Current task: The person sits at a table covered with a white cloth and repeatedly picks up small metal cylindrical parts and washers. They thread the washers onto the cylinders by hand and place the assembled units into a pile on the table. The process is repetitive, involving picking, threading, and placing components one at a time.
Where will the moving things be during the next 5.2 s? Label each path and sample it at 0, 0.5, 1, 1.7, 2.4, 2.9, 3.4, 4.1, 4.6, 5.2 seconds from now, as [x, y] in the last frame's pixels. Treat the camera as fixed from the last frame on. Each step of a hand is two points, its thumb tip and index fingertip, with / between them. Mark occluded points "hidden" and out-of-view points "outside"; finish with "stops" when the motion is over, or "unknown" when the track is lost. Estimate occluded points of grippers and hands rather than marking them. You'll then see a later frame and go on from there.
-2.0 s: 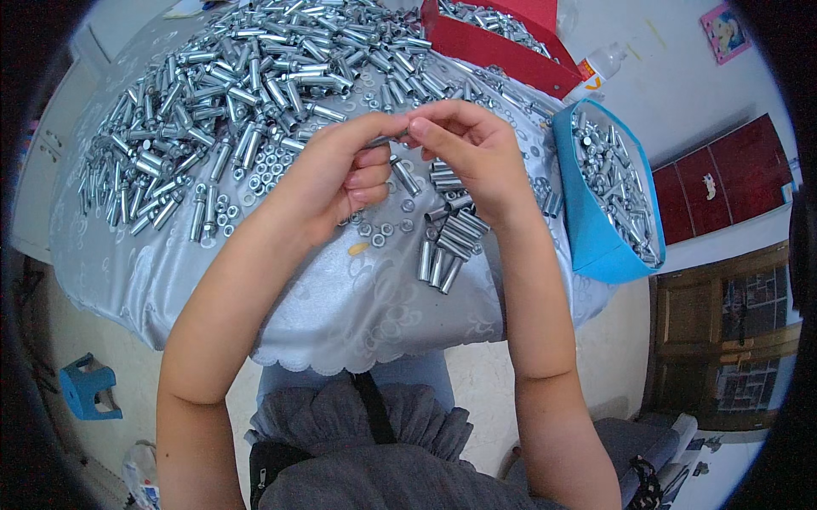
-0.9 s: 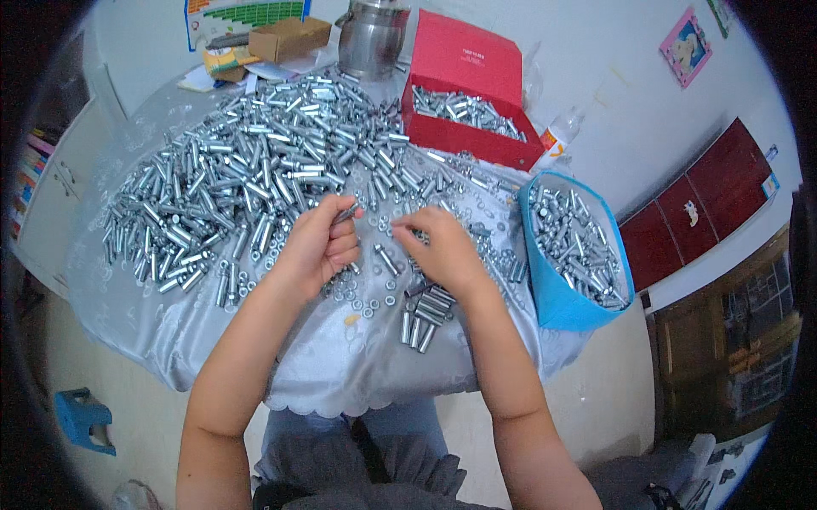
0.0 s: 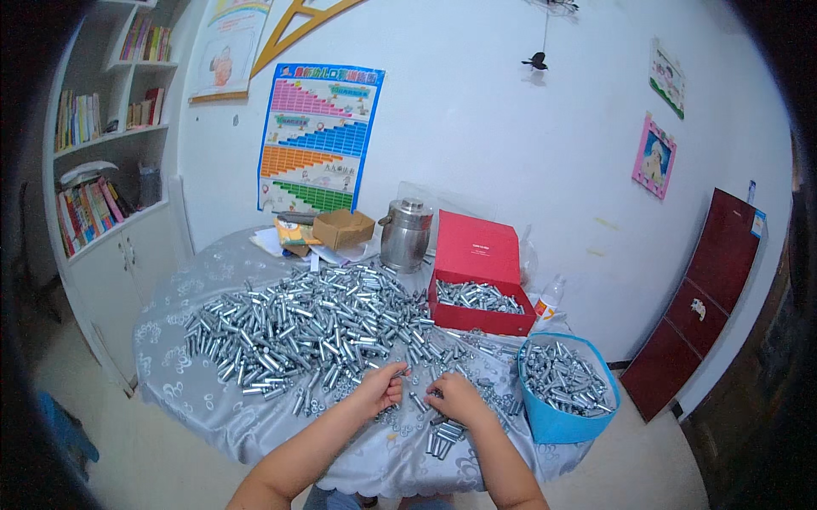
silver sleeved anchor bolt: [400, 374] [410, 375] [411, 377] [416, 385] [416, 388] [414, 388] [413, 388] [420, 415] [425, 437] hidden
left hand: [404, 364]/[407, 374] [412, 365]/[415, 375] [412, 369]/[412, 380] [413, 368]/[403, 394] [415, 371]/[406, 398] [413, 370]/[406, 397] [414, 370]/[405, 398] [421, 372]/[413, 382] [431, 448]/[433, 448] [357, 327]/[337, 323]
right hand: [428, 400]/[432, 393] [432, 398]/[438, 394] [424, 379]/[422, 370] [429, 385]/[426, 387] [428, 394]/[428, 386] [429, 395]/[428, 379] [426, 397]/[430, 384] [423, 379]/[424, 383] [447, 358]/[442, 372] [453, 355]/[447, 370]

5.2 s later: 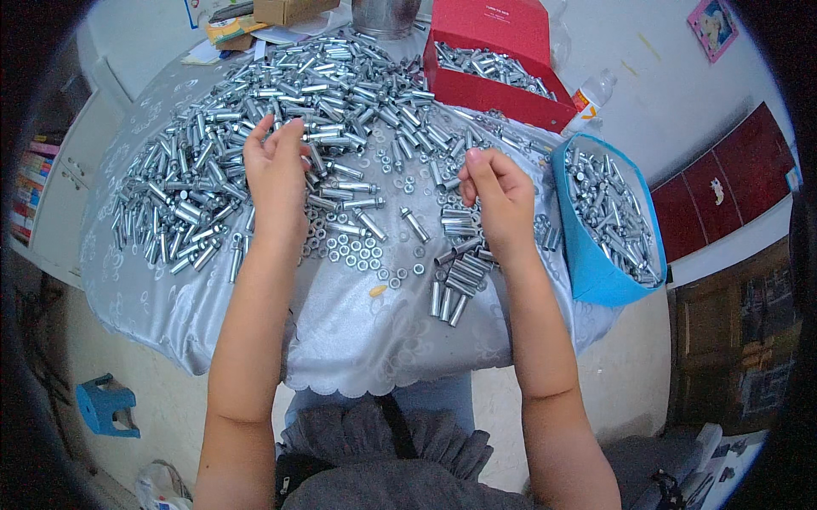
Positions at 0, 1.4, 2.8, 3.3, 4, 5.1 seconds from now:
silver metal sleeve: hidden [454, 182] [451, 189] [434, 175] [431, 192] [426, 193]
left hand: [301, 116]/[277, 118] [329, 176]/[332, 162] [341, 154]/[342, 146] [384, 156]/[386, 164] [415, 176]/[401, 204] [376, 146]/[389, 141]
right hand: [473, 152]/[461, 177] [459, 193]/[457, 178] [459, 199]/[460, 184] [441, 190]/[443, 169] [428, 206]/[429, 181] [420, 203]/[418, 180]

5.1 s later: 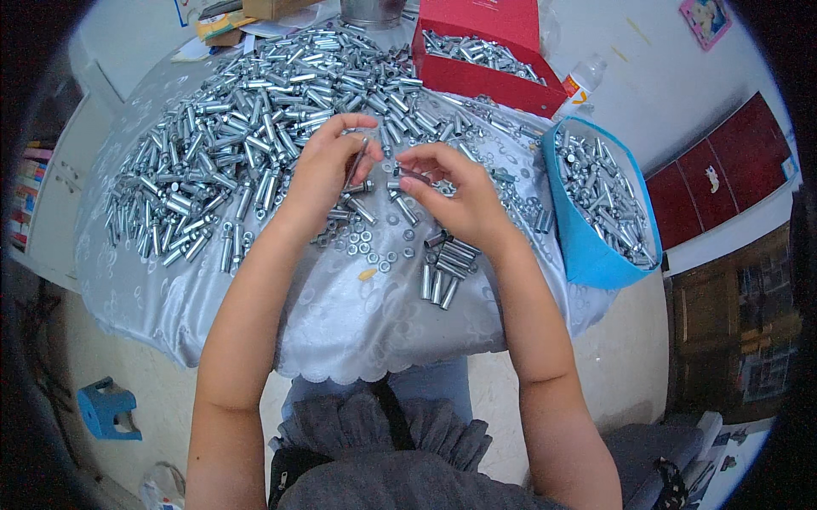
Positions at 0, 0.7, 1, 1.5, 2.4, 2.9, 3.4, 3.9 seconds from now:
silver metal sleeve: [412, 175] [412, 167] [405, 177] [383, 193] [343, 151] [339, 144] [362, 158] [391, 182]
silver threaded bolt: [356, 163] [369, 157] [382, 176] [370, 165] [347, 145] [346, 134] [373, 153] [400, 180]
left hand: [362, 130]/[375, 125] [386, 166]/[386, 160] [378, 159]/[389, 164] [392, 148]/[415, 160] [353, 124]/[355, 136] [347, 118]/[347, 132] [366, 142]/[356, 162] [395, 164]/[390, 178]
right hand: [407, 185]/[404, 162] [413, 179]/[411, 145] [405, 190]/[402, 154] [397, 186]/[409, 147] [420, 215]/[415, 201] [420, 214]/[421, 205] [414, 213]/[414, 200] [414, 172]/[412, 160]

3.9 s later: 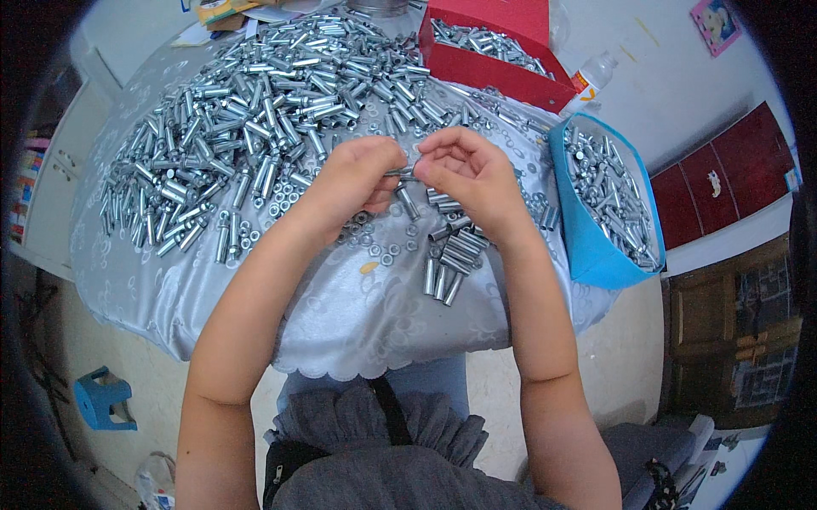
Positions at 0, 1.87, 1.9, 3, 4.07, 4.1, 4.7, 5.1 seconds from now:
left hand: [402, 154]/[396, 168] [409, 143]/[408, 165] [410, 143]/[408, 166] [409, 150]/[412, 173] [412, 155]/[413, 180] [412, 155]/[414, 181] [407, 147]/[408, 168] [409, 151]/[408, 172]
right hand: [422, 163]/[419, 150] [435, 165]/[437, 160] [437, 163]/[438, 157] [458, 178]/[457, 170] [424, 166]/[418, 162] [424, 166]/[418, 162] [416, 171]/[414, 158] [426, 158]/[418, 152]

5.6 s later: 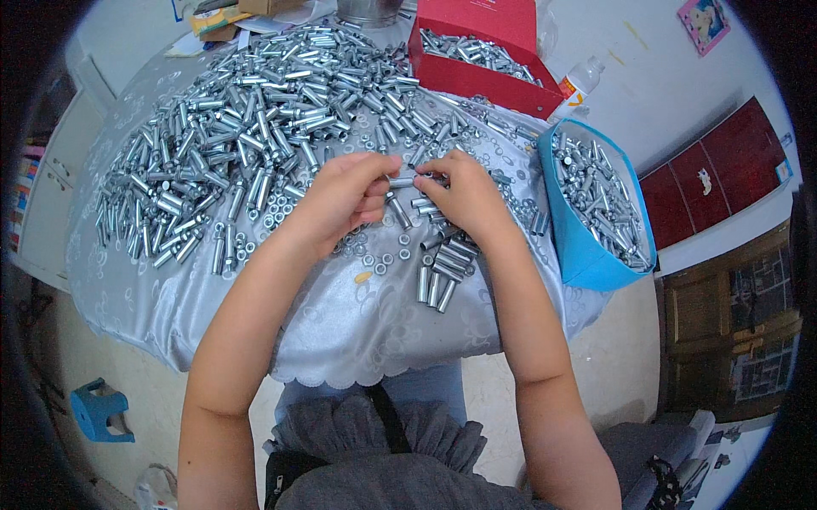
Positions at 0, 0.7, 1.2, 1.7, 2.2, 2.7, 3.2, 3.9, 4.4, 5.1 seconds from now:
small hex nut: hidden hidden [401, 168] [398, 181] [393, 194] [385, 183] [384, 187] [386, 177] [385, 183] [391, 189]
left hand: [396, 160]/[392, 176] [391, 164]/[397, 181] [391, 167]/[390, 183] [389, 148]/[383, 178] [393, 141]/[397, 181] [388, 144]/[389, 176] [385, 150]/[382, 173] [382, 147]/[383, 170] [386, 154]/[386, 173] [387, 156]/[394, 176]
right hand: [423, 183]/[425, 175] [421, 181]/[431, 175] [409, 167]/[399, 174] [405, 180]/[397, 182] [399, 190]/[394, 183] [398, 190]/[396, 167] [393, 208]/[406, 186] [401, 196]/[399, 166] [404, 197]/[410, 174] [395, 204]/[397, 173]

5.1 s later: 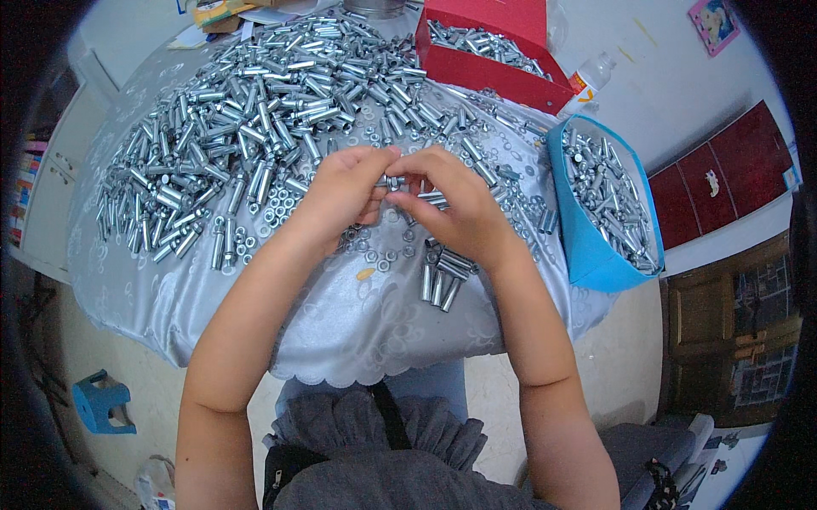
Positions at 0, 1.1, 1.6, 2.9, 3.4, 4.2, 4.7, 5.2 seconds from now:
silver metal sleeve: [383, 182] [384, 176] [355, 133] hidden hidden hidden hidden hidden
silver threaded bolt: [391, 184] [391, 174] [360, 135] hidden hidden hidden hidden hidden
silver metal sleeve: [404, 177] [404, 177] [404, 177] [402, 183] [401, 182] [401, 188] [412, 160] [406, 164]
left hand: [393, 149]/[399, 170] [410, 160]/[404, 168] [376, 134]/[372, 120] [387, 182]/[392, 169] [298, 147]/[307, 127] [303, 145]/[303, 134] [372, 149]/[368, 151] [383, 161]/[374, 166]
right hand: [400, 200]/[402, 167] [468, 123]/[457, 162] [501, 114]/[487, 154] [417, 185]/[418, 175] [415, 190]/[418, 184] [412, 197]/[420, 190] [424, 169]/[429, 155] [418, 172]/[420, 153]

